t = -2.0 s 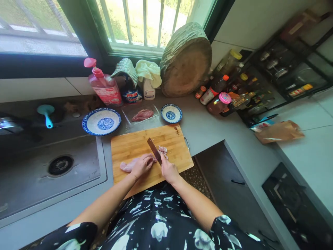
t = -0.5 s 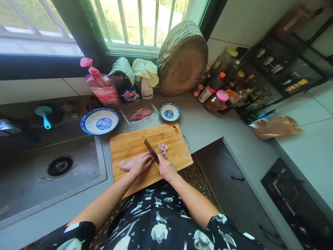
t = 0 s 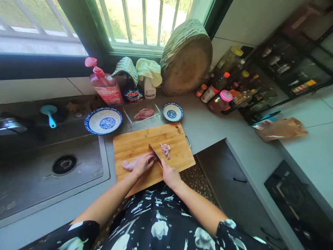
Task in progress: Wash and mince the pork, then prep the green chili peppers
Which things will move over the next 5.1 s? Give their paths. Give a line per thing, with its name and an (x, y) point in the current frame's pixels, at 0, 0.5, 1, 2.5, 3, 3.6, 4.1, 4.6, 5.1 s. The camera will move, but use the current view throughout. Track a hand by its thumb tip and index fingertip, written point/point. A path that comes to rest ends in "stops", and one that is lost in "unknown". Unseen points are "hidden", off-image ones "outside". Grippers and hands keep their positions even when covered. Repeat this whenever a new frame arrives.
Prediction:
cleaver: (156, 155) (161, 147) (157, 154) (153, 148) (156, 153) (151, 150) (160, 147) (156, 149) (159, 157)
right hand: (164, 168)/(161, 156) (167, 160)/(166, 149) (166, 168)/(164, 156) (163, 161)/(161, 150) (166, 166)/(162, 155) (162, 164)/(159, 153) (168, 159)/(168, 147) (163, 164)/(163, 152) (165, 170)/(164, 159)

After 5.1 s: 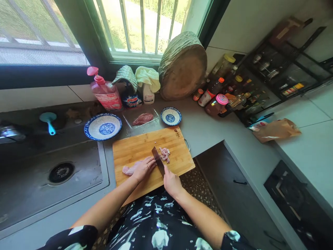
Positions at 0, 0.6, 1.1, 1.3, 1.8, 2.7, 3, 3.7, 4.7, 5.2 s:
cleaver: (159, 161) (158, 152) (157, 160) (155, 155) (157, 152) (152, 153) (156, 152) (156, 152) (157, 152) (153, 160)
right hand: (165, 174)/(164, 163) (165, 166)/(165, 154) (163, 172)/(162, 162) (162, 171)/(162, 161) (162, 165)/(162, 154) (160, 169)/(159, 158) (161, 163)/(160, 152) (162, 163)/(161, 153) (164, 165)/(163, 154) (162, 170)/(159, 160)

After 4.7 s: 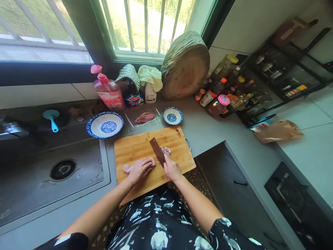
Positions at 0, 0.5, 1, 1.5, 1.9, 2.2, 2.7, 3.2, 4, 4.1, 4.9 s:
cleaver: (158, 152) (155, 160) (148, 153) (158, 151) (154, 155) (153, 153) (153, 151) (157, 153) (156, 161) (153, 152) (152, 156)
right hand: (165, 165)/(164, 154) (164, 170)/(160, 160) (160, 168)/(157, 157) (166, 163)/(166, 153) (162, 168)/(162, 159) (162, 166)/(161, 157) (161, 168)/(160, 160) (163, 165)/(163, 156) (162, 173)/(161, 165) (160, 169)/(160, 161) (161, 174)/(160, 164)

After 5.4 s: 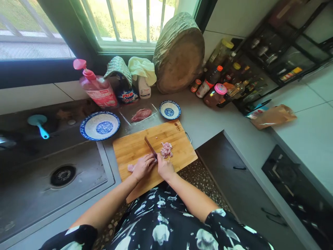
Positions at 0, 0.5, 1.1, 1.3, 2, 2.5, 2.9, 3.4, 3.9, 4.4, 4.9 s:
cleaver: (151, 148) (157, 158) (151, 152) (156, 148) (155, 149) (158, 160) (157, 148) (154, 153) (154, 151) (153, 148) (156, 155)
right hand: (162, 165)/(160, 155) (165, 172)/(163, 167) (163, 166)/(161, 163) (163, 161)/(161, 156) (163, 161)/(162, 155) (167, 171)/(165, 166) (163, 158)/(163, 152) (163, 166)/(163, 161) (164, 168)/(163, 162) (162, 161)/(162, 156) (164, 171)/(164, 165)

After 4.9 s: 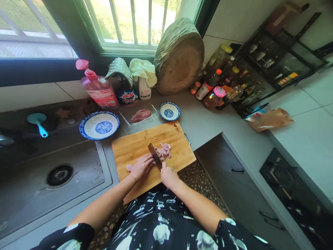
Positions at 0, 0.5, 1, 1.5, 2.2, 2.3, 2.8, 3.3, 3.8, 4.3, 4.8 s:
cleaver: (155, 156) (156, 148) (155, 158) (150, 151) (155, 147) (150, 151) (147, 147) (154, 160) (156, 149) (151, 152) (146, 147)
left hand: (153, 164)/(155, 161) (153, 165)/(154, 162) (152, 164)/(153, 162) (152, 165)/(153, 163) (151, 166)/(152, 164) (151, 165)/(152, 164) (151, 166)/(152, 165) (147, 164)/(147, 163) (152, 165)/(153, 159) stops
right hand: (162, 172)/(163, 166) (160, 159)/(162, 155) (162, 171)/(161, 166) (160, 165)/(161, 160) (160, 160)/(162, 155) (159, 162)/(160, 157) (156, 159)/(156, 156) (165, 167)/(165, 163) (164, 160)/(164, 154) (161, 164)/(161, 161) (156, 156)/(156, 154)

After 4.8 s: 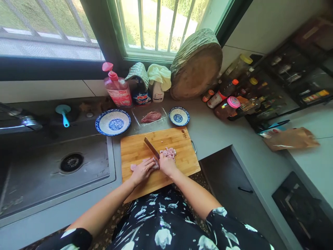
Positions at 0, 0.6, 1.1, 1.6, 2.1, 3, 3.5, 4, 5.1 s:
cleaver: (152, 149) (149, 154) (155, 159) (154, 150) (145, 155) (164, 146) (159, 151) (163, 154) (160, 163)
left hand: (153, 168)/(156, 164) (153, 168)/(156, 164) (153, 168)/(155, 164) (153, 169)/(156, 166) (153, 169)/(156, 167) (154, 171)/(155, 170) (152, 170)/(152, 170) (156, 166)/(156, 163) (155, 165)/(158, 163)
right hand: (161, 160)/(161, 158) (162, 166)/(161, 164) (165, 169)/(165, 164) (162, 160)/(162, 155) (160, 164)/(159, 162) (169, 156)/(170, 153) (167, 163)/(167, 156) (171, 163)/(172, 158) (167, 176)/(166, 171)

